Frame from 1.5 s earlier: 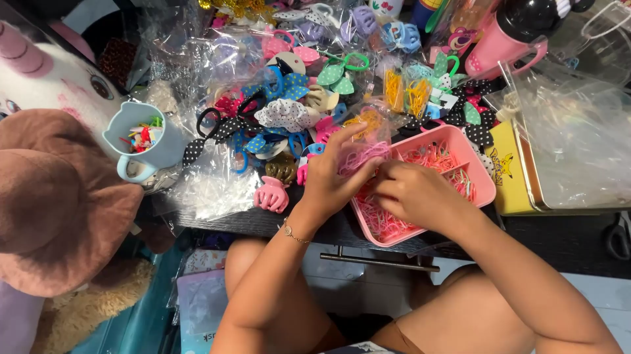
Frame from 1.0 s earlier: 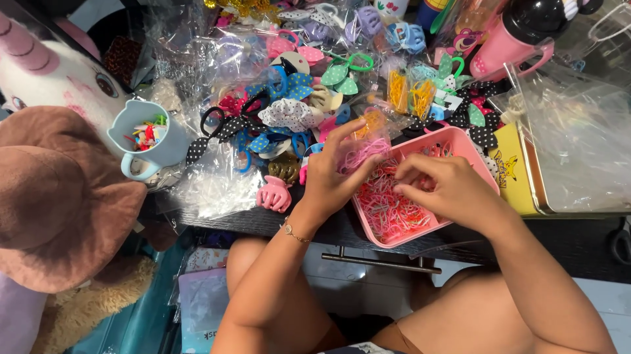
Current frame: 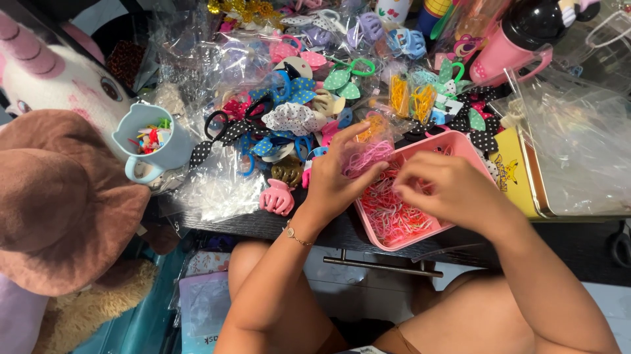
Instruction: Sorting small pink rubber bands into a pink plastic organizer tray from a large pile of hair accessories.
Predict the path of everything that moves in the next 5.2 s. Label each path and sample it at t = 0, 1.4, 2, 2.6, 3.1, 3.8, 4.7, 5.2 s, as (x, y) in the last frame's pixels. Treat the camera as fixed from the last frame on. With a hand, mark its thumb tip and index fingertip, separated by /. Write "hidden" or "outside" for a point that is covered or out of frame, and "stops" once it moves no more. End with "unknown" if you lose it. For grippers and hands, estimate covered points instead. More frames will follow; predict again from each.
pink plastic organizer tray: (424, 192) (424, 192) (424, 192) (424, 192) (422, 191) (401, 214) (408, 209) (408, 209)
small clear bag of pink rubber bands: (368, 151) (383, 157) (398, 155) (408, 162) (453, 136) (425, 155) stops
left hand: (385, 164)/(366, 125) (390, 177)/(384, 146) (395, 171)/(388, 155) (399, 170)/(397, 164) (422, 218)/(423, 195) (440, 249)/(419, 231) (447, 262)/(412, 244) (414, 224)/(411, 213)
right hand: (398, 190)/(396, 186) (405, 146)/(417, 121) (422, 151)/(414, 150) (412, 169)/(409, 168) (468, 141)/(463, 146) (444, 163)/(442, 163) (435, 165)/(436, 165) (435, 165)/(436, 165)

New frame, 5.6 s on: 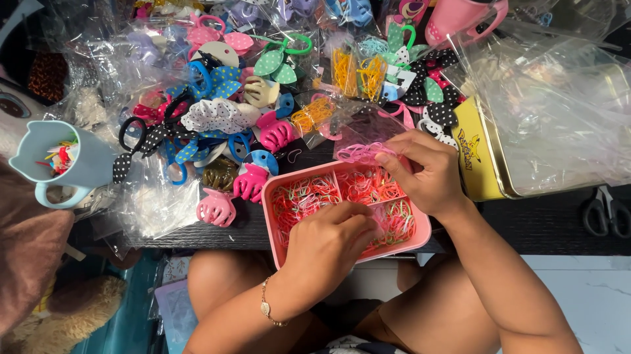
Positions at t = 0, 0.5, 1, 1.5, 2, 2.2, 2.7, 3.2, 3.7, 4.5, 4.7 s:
small clear bag of pink rubber bands: (365, 144) (365, 144) (374, 138) (377, 137) (384, 132) (384, 132) (381, 133) (377, 134) stops
small bunch of pink rubber bands: hidden hidden hidden hidden (338, 166) (341, 179) hidden hidden hidden (333, 191) (325, 205)
left hand: (376, 231)/(370, 228) (355, 209)/(349, 210) (351, 186)/(356, 192) (361, 176)/(364, 178) (336, 171)/(342, 169) (340, 180)/(347, 179) (338, 184)/(349, 182) (322, 178)/(328, 186) (335, 176)/(336, 187) (340, 192)/(340, 188) (332, 204)/(329, 198)
right hand: (380, 155)/(385, 151) (380, 154)/(383, 153) (392, 144)/(393, 146) (389, 146)/(390, 146) (402, 140)/(401, 146) (402, 139)/(402, 146) (403, 140)/(399, 143) (397, 142)/(396, 146) (394, 142)/(395, 146) stops

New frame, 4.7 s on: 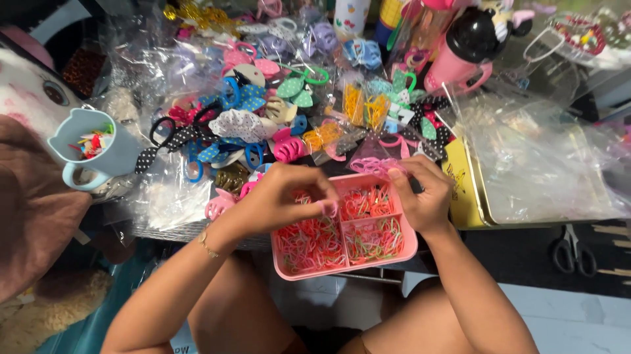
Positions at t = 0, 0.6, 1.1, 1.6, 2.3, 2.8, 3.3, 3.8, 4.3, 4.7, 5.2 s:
small clear bag of pink rubber bands: (376, 159) (370, 183) (339, 161) (338, 155) (337, 153) (340, 157) (340, 156) (336, 157) stops
small bunch of pink rubber bands: (329, 208) (313, 199) (298, 191) (300, 183) (300, 182) stops
left hand: (336, 209)/(334, 203) (331, 190)/(332, 193) (313, 179)/(330, 170) (314, 171)/(329, 165) (315, 171)/(330, 165) (317, 173)/(331, 168) (315, 172)/(331, 166) (314, 171)/(329, 166) stops
right hand: (391, 166)/(390, 170) (379, 188)/(377, 185) (367, 203)/(360, 197) (364, 209)/(366, 207) (357, 208)/(355, 201) (371, 200)/(363, 189) (348, 211)/(360, 207) (368, 197)/(364, 197) (365, 196)/(359, 187) (368, 195)/(361, 191) (366, 193)/(359, 196)

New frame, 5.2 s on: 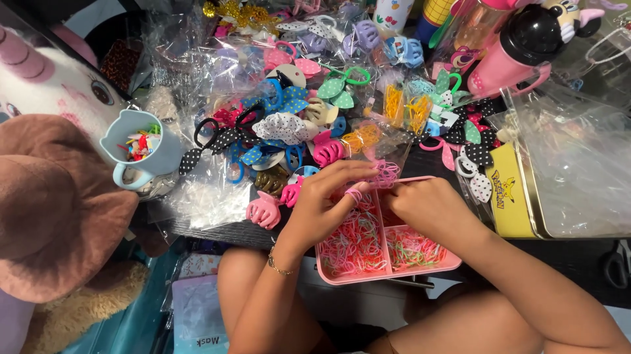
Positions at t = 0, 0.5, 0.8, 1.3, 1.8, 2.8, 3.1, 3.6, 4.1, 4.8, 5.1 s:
small clear bag of pink rubber bands: (386, 165) (387, 165) (390, 167) (390, 170) (391, 171) (391, 176) (394, 176) (399, 185) (397, 184) (393, 182) (393, 179)
small bunch of pink rubber bands: (354, 194) (355, 194) (357, 195) (361, 196) (361, 196) (363, 199) (364, 202) (374, 213) (371, 212) (357, 204) (362, 203)
left hand: (365, 186)/(377, 174) (366, 185)/(378, 174) (369, 188)/(380, 176) (372, 190)/(382, 178) (372, 188)/(384, 178) (361, 192)/(383, 178) (375, 198)/(385, 187) (380, 211)/(386, 205) (380, 208)/(386, 204) (364, 198)/(378, 196) (368, 197)/(379, 193)
right hand: (404, 200)/(395, 203) (404, 208)/(399, 196) (417, 209)/(411, 204) (380, 212)/(384, 207) (397, 212)/(398, 209) (396, 206)/(394, 201) (401, 207)/(395, 203) (392, 213)/(388, 205) (387, 215)/(384, 213) (381, 213)/(397, 210) (401, 208)/(399, 203)

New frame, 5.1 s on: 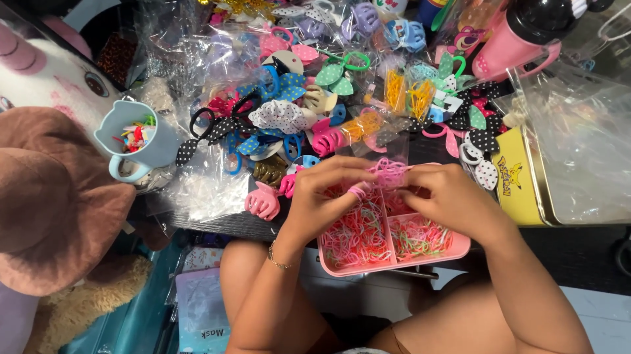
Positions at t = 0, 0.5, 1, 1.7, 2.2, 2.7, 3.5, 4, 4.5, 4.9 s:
left hand: (365, 184)/(376, 179) (367, 185)/(373, 179) (371, 183)/(372, 180) (377, 189)/(378, 183) (374, 191)/(369, 186) (370, 185)/(372, 180) stops
right hand: (400, 195)/(398, 190) (383, 212)/(382, 203) (400, 202)/(405, 191) (387, 197)/(378, 201) (404, 201)/(404, 191) (398, 194)/(409, 195) (400, 197)/(402, 188) (404, 200)/(398, 197) (386, 199)/(402, 197) (394, 199)/(406, 196)

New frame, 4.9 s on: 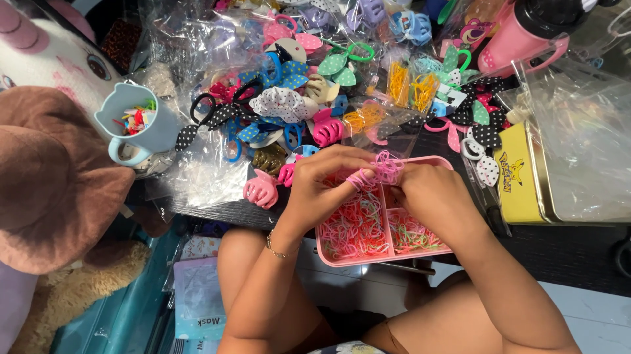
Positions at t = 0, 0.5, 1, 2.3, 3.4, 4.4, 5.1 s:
small clear bag of pink rubber bands: (389, 162) (390, 160) (390, 159) (388, 160) (399, 157) stops
small bunch of pink rubber bands: (359, 180) (359, 178) (360, 178) (367, 185) (370, 186) stops
left hand: (373, 173)/(375, 168) (375, 172)/(377, 165) (375, 171)/(377, 165) (381, 180)/(372, 174) (385, 182)/(387, 177) (380, 185)/(390, 181) (381, 186)/(384, 182)
right hand: (394, 191)/(407, 189) (408, 183)/(400, 178) (401, 195)/(400, 195) (420, 176)/(417, 174) (392, 180)/(388, 182) (386, 184)/(388, 186) (381, 190)/(380, 190)

